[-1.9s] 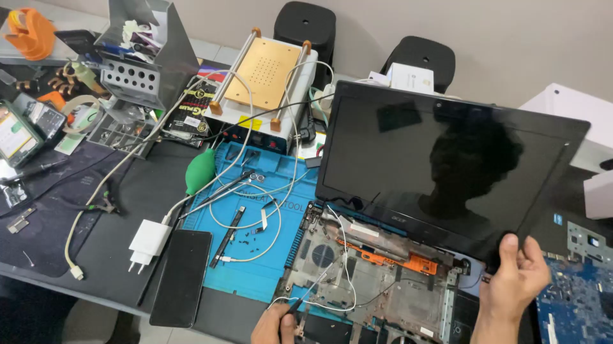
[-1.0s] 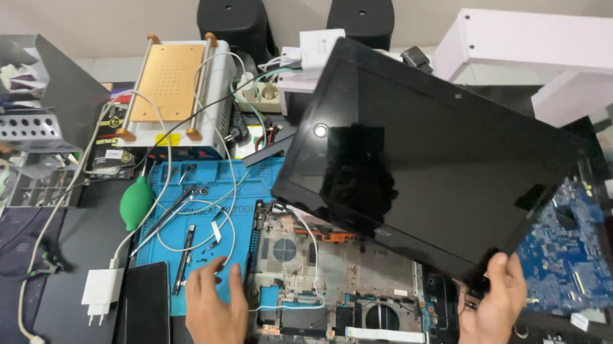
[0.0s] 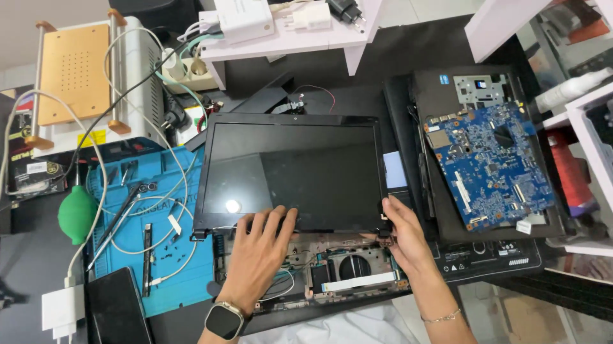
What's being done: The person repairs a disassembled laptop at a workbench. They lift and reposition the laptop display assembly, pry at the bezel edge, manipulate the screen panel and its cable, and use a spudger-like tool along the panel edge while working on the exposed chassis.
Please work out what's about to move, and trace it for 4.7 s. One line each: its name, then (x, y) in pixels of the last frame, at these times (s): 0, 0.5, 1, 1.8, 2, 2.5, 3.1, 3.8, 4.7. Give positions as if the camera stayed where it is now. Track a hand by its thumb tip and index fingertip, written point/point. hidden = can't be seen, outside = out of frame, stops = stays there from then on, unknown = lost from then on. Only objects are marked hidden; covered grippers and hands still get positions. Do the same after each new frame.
laptop display panel with lid: (292, 174) (290, 165) (292, 170) (292, 169) (296, 164) (297, 161) (298, 165) (297, 173) (302, 169)
black Acer screen bezel: (295, 225) (299, 214) (297, 218) (299, 217) (301, 213) (304, 210) (303, 213) (300, 217) (301, 219)
left hand: (291, 237)/(290, 207) (294, 230)/(292, 205) (250, 247)/(247, 226) (359, 243)/(357, 231) (368, 243)/(363, 223) (353, 250)/(362, 237) (357, 251)/(362, 240) (355, 275)/(367, 264) (357, 275)/(351, 270)
right hand: (388, 200)/(374, 200) (374, 234)/(376, 206) (376, 233)/(382, 219) (385, 237)/(389, 223) (385, 235)/(387, 218) (389, 228)/(393, 215) (388, 231)/(389, 210) (398, 228)/(399, 216) (381, 247)/(390, 227)

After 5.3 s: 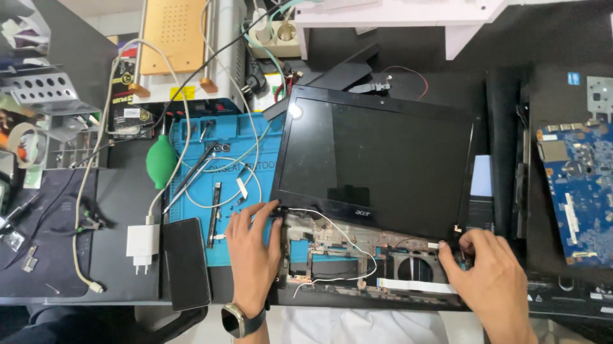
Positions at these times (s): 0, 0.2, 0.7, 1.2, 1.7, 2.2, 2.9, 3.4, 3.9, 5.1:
laptop display panel with lid: (376, 162) (373, 161) (368, 164) (385, 179) (379, 179) (375, 168) (387, 177) (392, 184) (412, 187) (401, 195)
black Acer screen bezel: (362, 213) (361, 214) (371, 215) (390, 214) (380, 194) (377, 186) (387, 194) (393, 201) (407, 206) (397, 212)
white antenna wire: (359, 248) (359, 248) (359, 248) (357, 230) (359, 222) (360, 206) (368, 218) (355, 206) (364, 215) (369, 226)
thin black antenna wire: hidden hidden hidden hidden (461, 203) (461, 188) (464, 179) hidden hidden hidden
left hand: (278, 221)/(273, 202) (277, 221)/(273, 207) (274, 223)/(271, 207) (256, 212)/(242, 202) (236, 194)/(217, 175) (235, 184)/(220, 167) (241, 196)/(220, 174) (587, 234)/(610, 182) (604, 222)/(611, 209) (607, 224)/(592, 221)
right hand: (444, 243)/(463, 246) (446, 243)/(466, 250) (459, 249)/(488, 249) (531, 245)/(570, 238) (529, 211)/(558, 193) (544, 194)/(571, 177) (547, 199)/(585, 194) (554, 210)/(592, 208) (538, 216)/(581, 208) (549, 212)/outside

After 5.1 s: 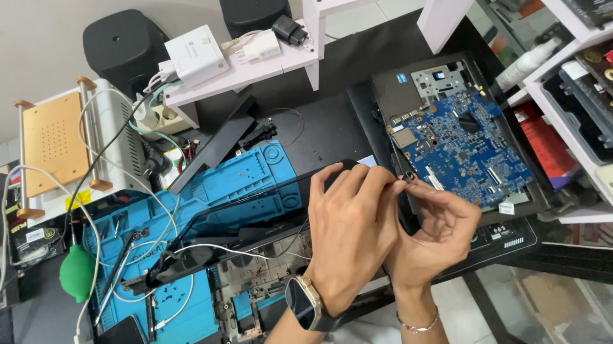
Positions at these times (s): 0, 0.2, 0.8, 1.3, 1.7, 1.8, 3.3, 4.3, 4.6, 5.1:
black Acer screen bezel: (274, 232) (275, 230) (276, 229) (274, 228) (280, 231) (279, 233) (275, 236) (274, 235) (273, 244) (279, 244)
white antenna wire: (244, 253) (248, 251) (248, 252) (247, 252) (248, 251) (246, 254) (241, 260) (237, 259) (240, 271) (244, 271)
left hand: (400, 187)/(391, 189) (400, 186)/(391, 188) (399, 188)/(392, 189) (395, 183)/(389, 186) (396, 192)/(393, 188) (392, 195)/(393, 188) (369, 248)/(384, 199) (373, 222)/(374, 199) (370, 226)/(370, 203) (365, 246)/(369, 221)
right hand: (389, 190)/(433, 193) (390, 192)/(431, 196) (387, 196)/(437, 185) (384, 195)/(431, 178) (413, 185)/(426, 156) (410, 183)/(406, 168) (405, 189)/(401, 183) (397, 191)/(391, 185) (398, 197)/(390, 189) (396, 195)/(393, 193)

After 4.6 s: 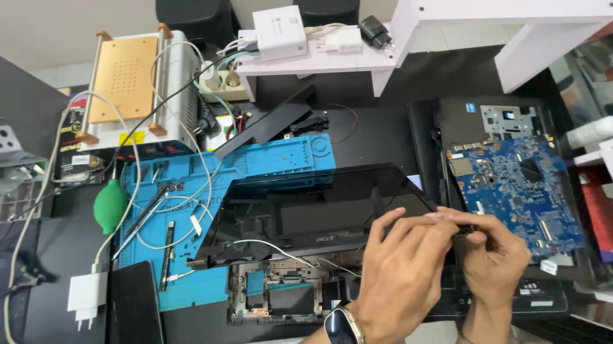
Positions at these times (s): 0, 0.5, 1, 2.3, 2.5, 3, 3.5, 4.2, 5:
black Acer screen bezel: (326, 238) (330, 239) (333, 239) (328, 261) (330, 255) (331, 254) (324, 259) (325, 263) (324, 266)
white antenna wire: (292, 256) (294, 258) (298, 255) (350, 266) stops
left hand: (442, 251)/(453, 229) (426, 268)/(443, 246) (435, 263)/(443, 249) (314, 276)/(321, 235) (316, 278)/(323, 228) (313, 271)/(322, 228) (305, 278)/(308, 246) (301, 282)/(305, 256) (313, 281)/(308, 254)
right hand: (471, 229)/(456, 216) (469, 226)/(458, 221) (470, 226)/(459, 222) (421, 277)/(420, 254) (353, 276)/(359, 239) (339, 264)/(336, 233) (336, 270)/(335, 242) (338, 282)/(339, 253) (361, 277)/(368, 258)

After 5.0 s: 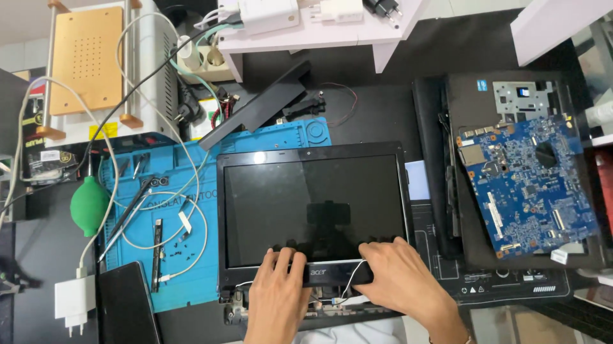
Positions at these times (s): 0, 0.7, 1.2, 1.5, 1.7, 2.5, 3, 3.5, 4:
black Acer screen bezel: (318, 272) (316, 267) (316, 268) (318, 270) (319, 267) (363, 313) (433, 257) (449, 195) (464, 169)
left hand: (306, 288)/(300, 260) (308, 287)/(300, 254) (318, 278)/(297, 254) (314, 282)/(298, 255) (315, 282)/(298, 256) (301, 308)/(296, 280) (360, 257)/(373, 230) (366, 238)/(371, 210) (317, 281)/(308, 257)
right hand: (359, 282)/(365, 260) (366, 279)/(370, 251) (395, 221)/(408, 205) (403, 223)/(412, 216) (403, 213)/(409, 207) (541, 324)/(517, 272) outside (578, 271)/(571, 257) (556, 274)/(558, 265)

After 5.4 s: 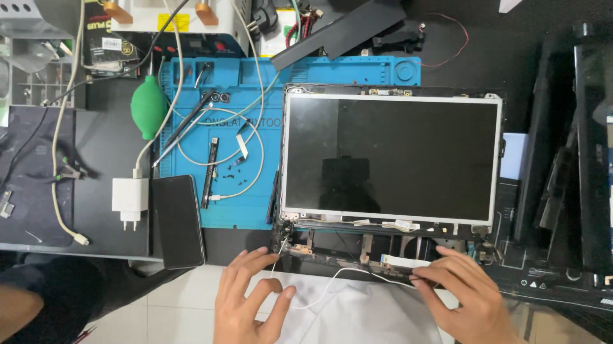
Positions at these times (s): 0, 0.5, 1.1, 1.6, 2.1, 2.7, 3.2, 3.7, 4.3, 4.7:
white antenna wire: (311, 304) (318, 300) (332, 310) (272, 309) (310, 302) (271, 304) (231, 320) (291, 302) (312, 265) (312, 265)
thin black antenna wire: (393, 280) (408, 313) (453, 309) outside (430, 315) (407, 304) (399, 260) (401, 263) (407, 269) (407, 269)
left hand: (289, 287)/(275, 295) (328, 315)/(308, 325) (324, 310)/(313, 278) (286, 311)/(281, 315) outside/(300, 342) outside outside outside/(296, 307) (236, 260)/(235, 250) (288, 215)/(269, 193)
right hand: (417, 281)/(421, 273) (389, 317)/(393, 301) outside outside/(418, 341) outside outside (311, 288)/(309, 276) (321, 253)/(323, 235) (435, 208)/(445, 193) (470, 191)/(505, 166)

